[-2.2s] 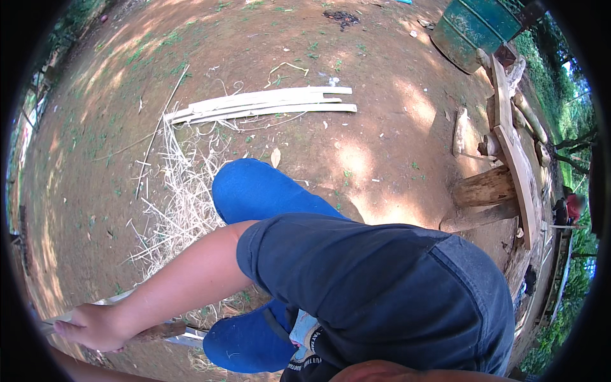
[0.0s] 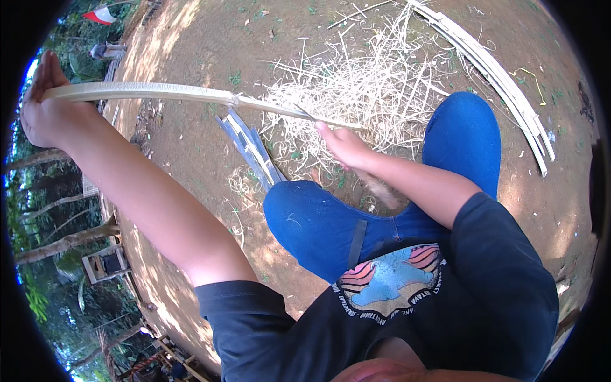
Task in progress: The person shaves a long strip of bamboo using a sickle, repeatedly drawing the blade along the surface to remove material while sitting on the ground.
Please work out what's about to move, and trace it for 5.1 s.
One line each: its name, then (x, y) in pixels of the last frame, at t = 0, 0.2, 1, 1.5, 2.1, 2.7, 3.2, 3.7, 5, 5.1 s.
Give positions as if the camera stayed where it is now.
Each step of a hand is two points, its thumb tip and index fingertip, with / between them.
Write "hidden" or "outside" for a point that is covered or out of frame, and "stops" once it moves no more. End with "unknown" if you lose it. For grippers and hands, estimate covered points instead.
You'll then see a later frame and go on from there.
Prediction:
long bamboo strip with dark outer skin: (224, 97) (217, 99) (151, 103) (198, 61) (209, 55) (217, 59) (221, 55) (225, 59) stops
sickle with wooden handle: (329, 134) (347, 132) (231, 100) outside outside (372, 1) outside outside (360, 2) (371, 10)
right hand: (320, 123)/(337, 151) (338, 114)/(348, 140) (249, 49)/(257, 147) outside/(278, 7) unknown

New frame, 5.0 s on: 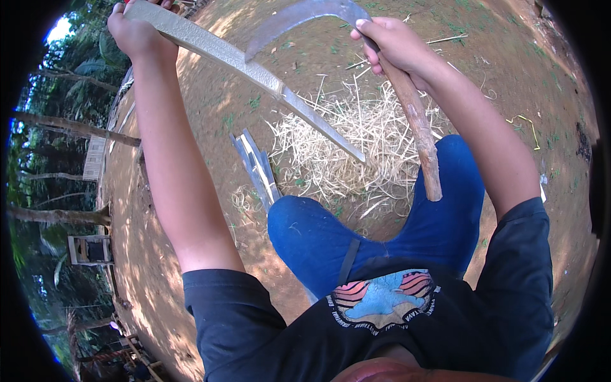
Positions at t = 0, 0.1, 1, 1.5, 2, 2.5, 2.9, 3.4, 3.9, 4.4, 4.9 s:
long bamboo strip with dark outer skin: (267, 80) (267, 78) (267, 78) (267, 79) (271, 77) (275, 75) (273, 81) (251, 102) (229, 141) (233, 130) (264, 111)
sickle with wooden handle: (380, 53) (387, 60) (375, 48) (374, 20) (378, 20) (386, 22) (388, 26) (378, 93) (371, 138) (368, 142) (399, 140)
left hand: (114, 4)/outside (118, 1)/outside (109, 8)/outside (117, 1)/outside outside outside (120, 2)/outside (107, 60)/(123, 52) (102, 132)/(108, 125) (99, 105)/(108, 98) outside/(131, 8)
right hand: (358, 22)/(353, 38) (367, 28)/(361, 43) (354, 19)/(348, 32) outside outside outside outside (361, 64)/(360, 81) (356, 111)/(363, 121) (354, 129)/(353, 131) (386, 122)/(384, 131)

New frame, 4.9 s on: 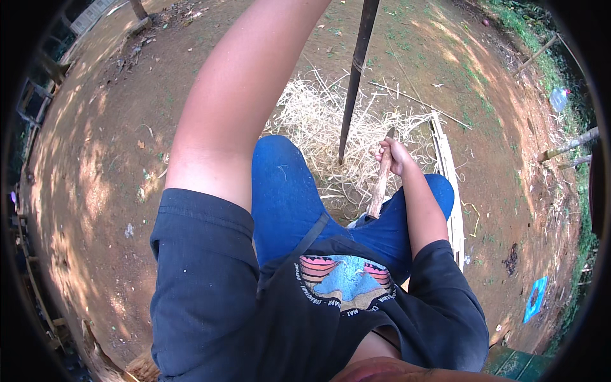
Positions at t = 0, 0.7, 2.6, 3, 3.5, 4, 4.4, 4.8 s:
long bamboo strip with dark outer skin: (359, 57) (317, 58) (343, 46) (352, 43) (359, 43) (365, 44) (370, 44) (384, 51)
sickle with wooden handle: (387, 156) (386, 116) (352, 127) (366, 95) (370, 98) (374, 113) (385, 118) (391, 116)
right hand: (387, 136)/(379, 142) (401, 104)/(376, 125) (358, 119)/(349, 142) (385, 79)/(360, 107) (385, 91)/(363, 117) (381, 103)/(365, 127) (396, 106)/(380, 125) (405, 105)/(386, 121)

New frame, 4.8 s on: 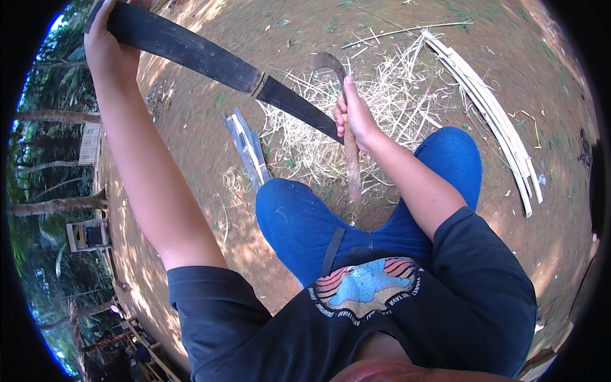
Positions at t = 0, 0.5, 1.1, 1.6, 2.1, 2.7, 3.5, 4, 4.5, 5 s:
long bamboo strip with dark outer skin: (244, 78) (245, 84) (224, 111) (223, 113) (227, 112) (223, 112) (228, 100) (229, 103) (232, 104) (227, 99)
sickle with wooden handle: (346, 100) (293, 106) (277, 141) (276, 134) (277, 123) (271, 124) (311, 124) (242, 141) (247, 140) (238, 137)
left hand: outside (72, 38)/(83, 36) (40, 96)/(47, 87) (38, 101)/(45, 90) (39, 99)/(46, 88) (38, 104)/(46, 94) (57, 86)/(67, 74) (61, 89)/(69, 78) (63, 83)/(71, 76) (64, 79)/(71, 70)
right hand: (351, 77)/(346, 109) (299, 104)/(302, 144) (276, 144)/(288, 177) (281, 142)/(294, 173) (289, 131)/(297, 165) (279, 132)/(293, 168) (312, 124)/(323, 157) (240, 149)/(265, 174) (250, 140)/(272, 169) (237, 142)/(262, 171)

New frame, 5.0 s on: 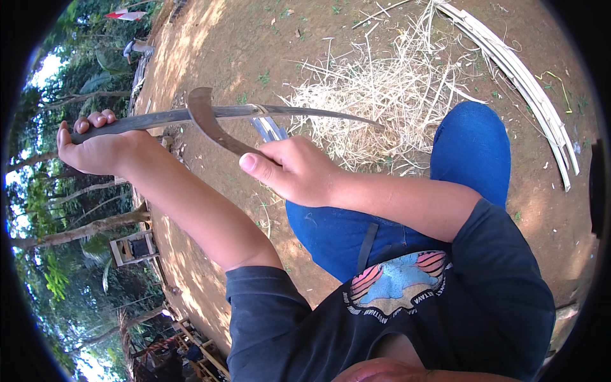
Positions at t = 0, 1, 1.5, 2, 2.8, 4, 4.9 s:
long bamboo strip with dark outer skin: (234, 112) (227, 121) (232, 127) (231, 121) (225, 120) (219, 125) (244, 129)
sickle with wooden handle: (250, 153) (266, 132) (252, 172) (278, 132) (252, 161) (266, 150) (257, 167)
left hand: (64, 140)/(69, 129) (69, 153)/(73, 145) (69, 162)/(68, 149) (67, 160)/(69, 147) (69, 153)/(73, 143) (65, 165)/(67, 154) (56, 188)/(56, 178)
right hand: (247, 161)/(283, 181) (275, 141)/(305, 168) (253, 178)/(286, 198) (285, 150)/(305, 176) (264, 168)/(290, 191) (277, 153)/(300, 174) (247, 180)/(270, 186)

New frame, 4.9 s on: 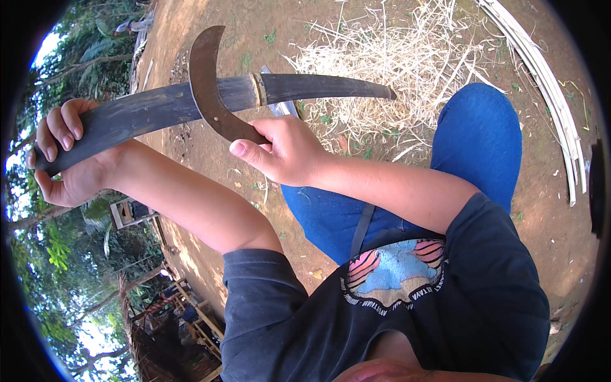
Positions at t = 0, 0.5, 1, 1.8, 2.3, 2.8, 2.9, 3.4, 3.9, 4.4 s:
long bamboo strip with dark outer skin: (234, 93) (219, 97) (216, 97) (223, 89) (224, 91) (221, 95) (217, 97) (219, 94) (218, 93) (224, 92)
sickle with wooden handle: (246, 135) (271, 128) (267, 121) (289, 97) (273, 100) (253, 104) (250, 110) (259, 108) (261, 116) (264, 104)
left hand: (37, 179)/(36, 170) (44, 175)/(42, 167) (47, 172)/(45, 162) (51, 156)/(51, 150) (49, 163)/(48, 156) (46, 168)/(47, 161) (45, 168)/(46, 162) (44, 167)/(46, 161) (46, 164)/(46, 158) (48, 160)/(47, 154)
right hand: (232, 152)/(260, 156) (259, 142)/(281, 147) (255, 133)/(280, 147) (292, 107)/(310, 137) (268, 117)/(292, 145) (253, 116)/(282, 148) (253, 119)/(281, 149) (258, 121)/(287, 149) (261, 126)/(288, 149) (267, 110)/(292, 145)

